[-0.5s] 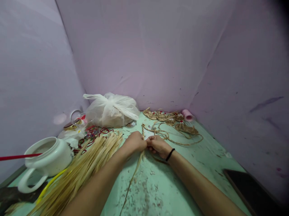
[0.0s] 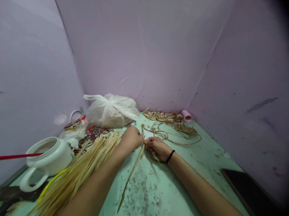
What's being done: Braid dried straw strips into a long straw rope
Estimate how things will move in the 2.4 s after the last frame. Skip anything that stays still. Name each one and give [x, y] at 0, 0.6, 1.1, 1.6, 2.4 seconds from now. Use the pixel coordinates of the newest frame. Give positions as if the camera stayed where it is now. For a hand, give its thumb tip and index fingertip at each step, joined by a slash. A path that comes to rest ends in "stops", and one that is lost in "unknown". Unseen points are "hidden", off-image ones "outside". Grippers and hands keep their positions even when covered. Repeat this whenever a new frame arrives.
left hand: [143, 141]/[142, 144] [144, 148]/[141, 148] [143, 146]/[141, 147] [143, 146]/[142, 147] [149, 152]/[148, 153]
right hand: [146, 146]/[147, 146] [147, 145]/[146, 147] [145, 149]/[145, 153] unknown

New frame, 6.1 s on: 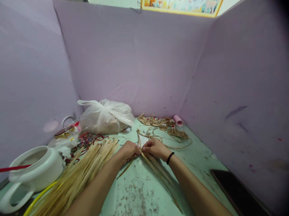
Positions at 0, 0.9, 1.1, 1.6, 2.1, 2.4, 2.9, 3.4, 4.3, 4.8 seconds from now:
left hand: [141, 152]/[138, 153] [140, 155]/[139, 156] [139, 155]/[139, 156] [141, 152]/[141, 154] [141, 151]/[139, 153] [141, 152]/[140, 153] [137, 155]/[137, 157] [148, 159]/[147, 158] [142, 154]/[141, 156] [140, 154]/[139, 155]
right hand: [143, 150]/[144, 153] [145, 154]/[147, 153] [143, 155]/[144, 155] [141, 150]/[142, 151] [141, 151]/[144, 152] [142, 151]/[144, 152] [142, 153]/[144, 153] [144, 154]/[146, 153] [146, 154]/[145, 155] [143, 158]/[143, 161]

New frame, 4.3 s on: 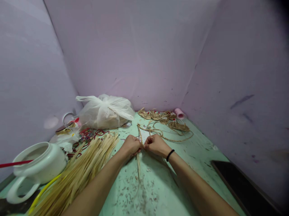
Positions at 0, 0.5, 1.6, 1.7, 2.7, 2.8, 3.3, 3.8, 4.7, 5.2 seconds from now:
right hand: [146, 147]/[146, 148] [143, 151]/[143, 154] [146, 150]/[145, 148] [146, 150]/[146, 149] [146, 151]/[146, 152] stops

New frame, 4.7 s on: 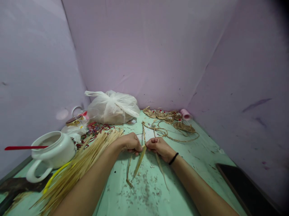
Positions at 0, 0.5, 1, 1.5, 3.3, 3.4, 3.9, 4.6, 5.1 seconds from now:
dried straw strip: hidden hidden hidden hidden hidden hidden hidden [122, 152] [124, 158]
left hand: [141, 149]/[139, 151] [152, 155]/[152, 151] [146, 146]/[149, 149] [147, 149]/[145, 150] [117, 134]/[117, 134] [120, 135]/[120, 135] [115, 138]/[114, 135] [140, 141]/[138, 141] [144, 148]/[142, 150]

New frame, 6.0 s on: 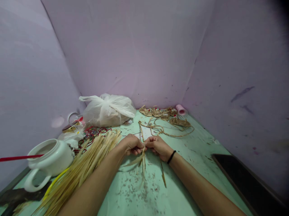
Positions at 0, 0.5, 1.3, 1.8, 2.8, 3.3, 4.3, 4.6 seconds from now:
dried straw strip: [127, 166] [150, 177] [162, 180] [164, 179] hidden hidden hidden hidden
left hand: [143, 148]/[145, 149] [149, 145]/[145, 145] [145, 147]/[142, 149] [144, 147]/[143, 148] [143, 148]/[140, 146] [144, 147]/[139, 148] [145, 148]/[140, 151] [145, 149]/[141, 152]
right hand: [145, 145]/[146, 146] [145, 143]/[147, 143] [146, 147]/[148, 149] [145, 145]/[147, 149] [144, 151]/[145, 154] [147, 139]/[149, 142] [142, 147]/[141, 149] [143, 148]/[141, 150]

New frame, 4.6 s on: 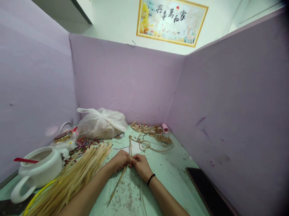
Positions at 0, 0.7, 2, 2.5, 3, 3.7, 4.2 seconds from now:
left hand: [134, 161]/[130, 163] [131, 160]/[131, 165] [133, 161]/[131, 165] [130, 162]/[128, 163] [133, 167]/[133, 166] [134, 160]/[136, 162] [131, 162]/[128, 161]

